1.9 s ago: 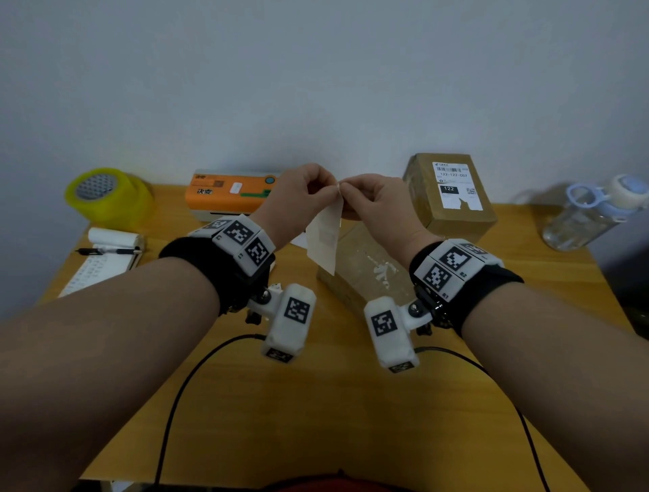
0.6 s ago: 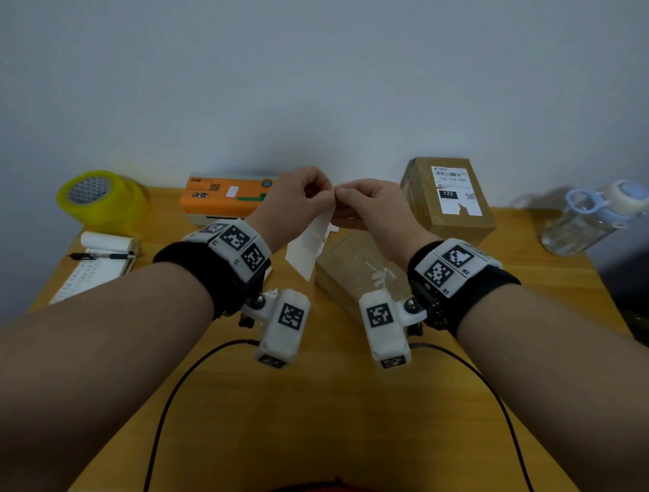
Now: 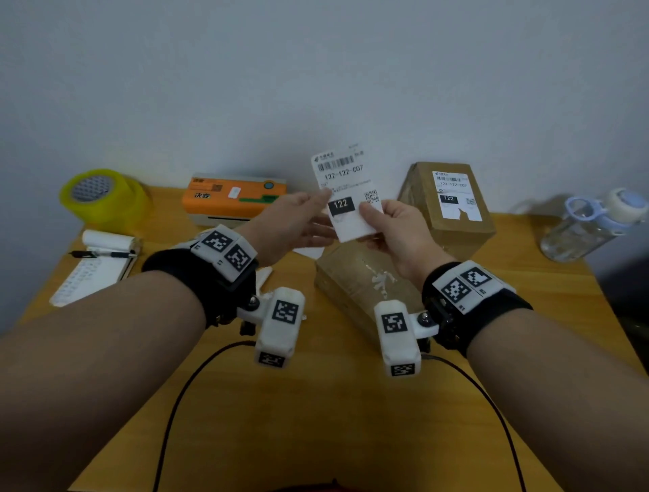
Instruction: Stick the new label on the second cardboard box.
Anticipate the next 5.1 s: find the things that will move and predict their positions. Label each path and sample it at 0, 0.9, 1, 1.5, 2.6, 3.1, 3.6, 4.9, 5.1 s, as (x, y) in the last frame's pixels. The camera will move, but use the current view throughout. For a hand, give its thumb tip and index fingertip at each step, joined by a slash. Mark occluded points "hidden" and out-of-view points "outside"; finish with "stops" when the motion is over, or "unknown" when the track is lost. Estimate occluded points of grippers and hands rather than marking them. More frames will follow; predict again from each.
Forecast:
new white shipping label: (347, 193) (340, 208) (336, 221) (341, 226) (338, 239) (337, 235) (298, 220) (353, 270) (346, 270)
left hand: (331, 192)/(340, 207) (329, 206)/(310, 179) (344, 213)/(341, 198) (346, 219)/(349, 219) (343, 226)/(340, 226) (340, 225)/(342, 229) (342, 217)/(341, 223) (336, 219)/(338, 232) (335, 220)/(340, 235)
right hand: (362, 205)/(358, 210) (361, 216)/(357, 221) (357, 218)/(353, 221) (354, 218)/(346, 226) (344, 226)/(340, 235) (341, 228)/(344, 235) (344, 220)/(337, 225) (343, 222)/(342, 195) (342, 223)/(340, 198)

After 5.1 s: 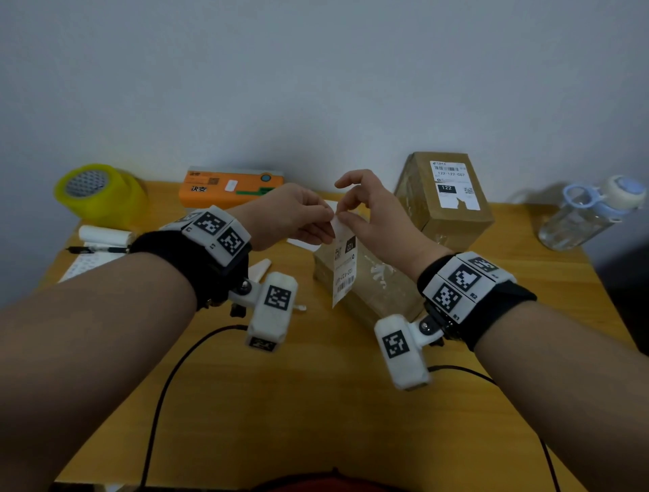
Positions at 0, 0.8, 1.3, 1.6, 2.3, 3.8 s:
new white shipping label: (345, 260) (326, 220) (325, 219) (330, 233) (358, 239) (367, 233)
left hand: (333, 210)/(338, 225) (335, 202)/(337, 210) (338, 209)/(335, 216) (339, 214)/(336, 219) (367, 209)/(359, 218) (377, 201)/(368, 219)
right hand: (340, 213)/(337, 187) (337, 210)/(335, 212) (338, 219)/(334, 220) (340, 221)/(342, 228) (377, 214)/(369, 217) (385, 184)/(377, 200)

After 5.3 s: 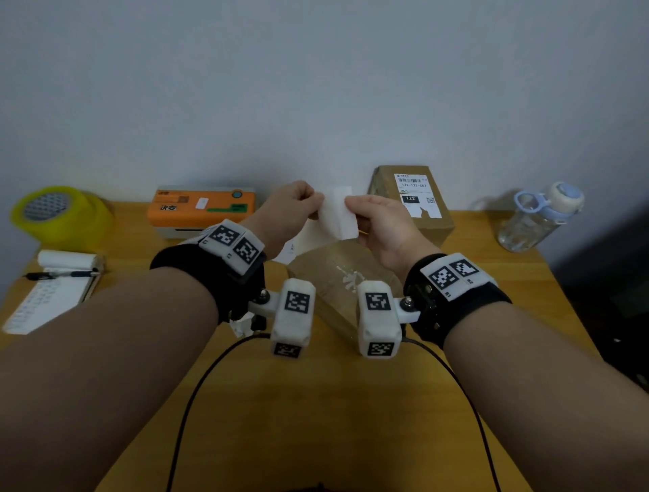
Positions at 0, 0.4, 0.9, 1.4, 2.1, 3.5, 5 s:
new white shipping label: (338, 214) (338, 204) (342, 213) (345, 222) (320, 240) (353, 272) (351, 278)
white label backing paper: hidden (304, 201) (286, 214) (272, 226) (247, 275) hidden (216, 291)
left hand: (322, 193)/(320, 205) (293, 191)/(296, 201) (262, 204)/(267, 211) (236, 225)/(236, 225) (240, 279)/(236, 283) (334, 255)/(334, 244) (331, 260)/(324, 255)
right hand: (345, 202)/(343, 204) (359, 200)/(357, 201) (373, 207)/(372, 207) (381, 217)/(379, 218) (341, 225)/(341, 229) (376, 270)/(387, 257) (380, 280)/(377, 280)

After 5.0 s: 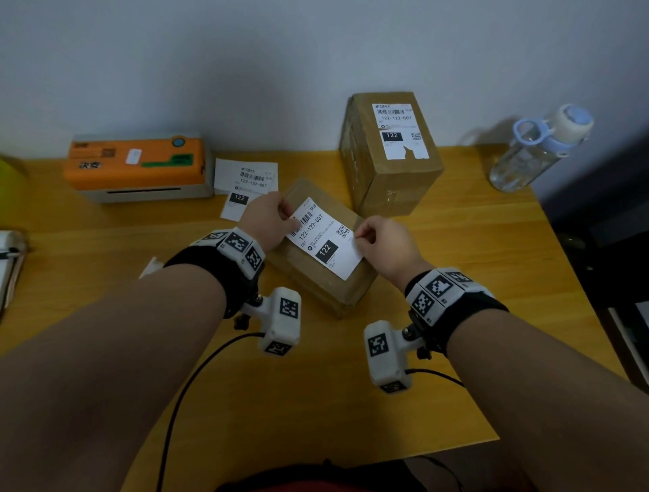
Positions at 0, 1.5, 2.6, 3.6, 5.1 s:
new white shipping label: (324, 238) (322, 236) (319, 273) (294, 256) (297, 255)
flat taped cardboard box: (322, 246) (322, 246) (318, 272) (299, 259) (301, 258)
left hand: (299, 219)/(291, 213) (300, 225)/(292, 214) (318, 268)/(271, 210) (293, 258)/(296, 219) (305, 286)/(292, 209)
right hand: (358, 238)/(354, 238) (308, 274)/(316, 234) (309, 269)/(331, 196) (304, 254)/(306, 219) (298, 259)/(310, 214)

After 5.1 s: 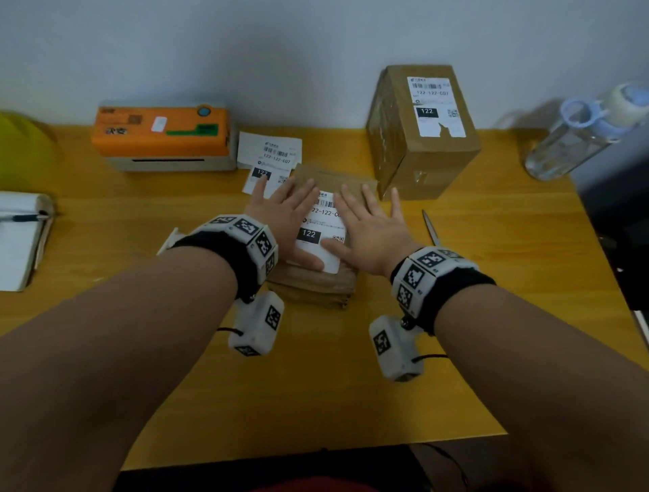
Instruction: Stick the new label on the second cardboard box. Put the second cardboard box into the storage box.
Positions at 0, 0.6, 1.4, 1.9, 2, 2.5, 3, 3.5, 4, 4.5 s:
new white shipping label: (320, 232) (319, 230) (317, 243) (314, 239) (312, 235) (216, 270) outside outside outside (110, 425)
flat taped cardboard box: (322, 236) (321, 235) (314, 250) (313, 249) (311, 247) (217, 279) outside outside outside (109, 425)
left hand: (328, 264)/(317, 185) (329, 232)/(313, 185) (301, 274)/(288, 191) (282, 225)/(270, 230) (287, 224)/(275, 226) (171, 264)/(153, 255) outside outside outside (83, 451)/(88, 443)
right hand: (321, 236)/(335, 190) (328, 222)/(336, 190) (325, 276)/(346, 199) (333, 228)/(368, 210) (331, 226)/(364, 210) (230, 266)/(254, 203) outside outside outside/(49, 458) (123, 419)/(137, 400)

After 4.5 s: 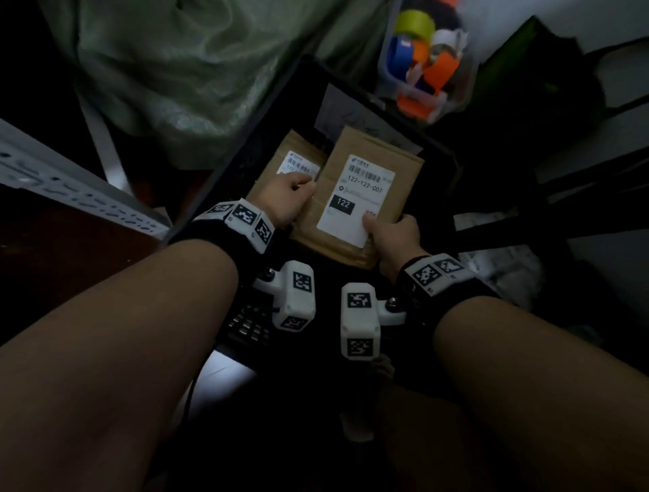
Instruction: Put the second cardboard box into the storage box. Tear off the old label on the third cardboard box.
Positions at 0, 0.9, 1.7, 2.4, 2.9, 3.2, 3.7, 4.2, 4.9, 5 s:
new white shipping label: (356, 201) (349, 219) (353, 225) (353, 225) hidden hidden hidden hidden hidden hidden
flat taped cardboard box: (357, 199) (349, 216) (349, 228) (349, 228) hidden hidden hidden hidden hidden hidden
left hand: (316, 181)/(313, 178) (291, 183)/(289, 187) (325, 70)/(315, 61) unknown
right hand: (360, 213)/(379, 217) (347, 229)/(356, 225) (380, 163)/(369, 164) unknown

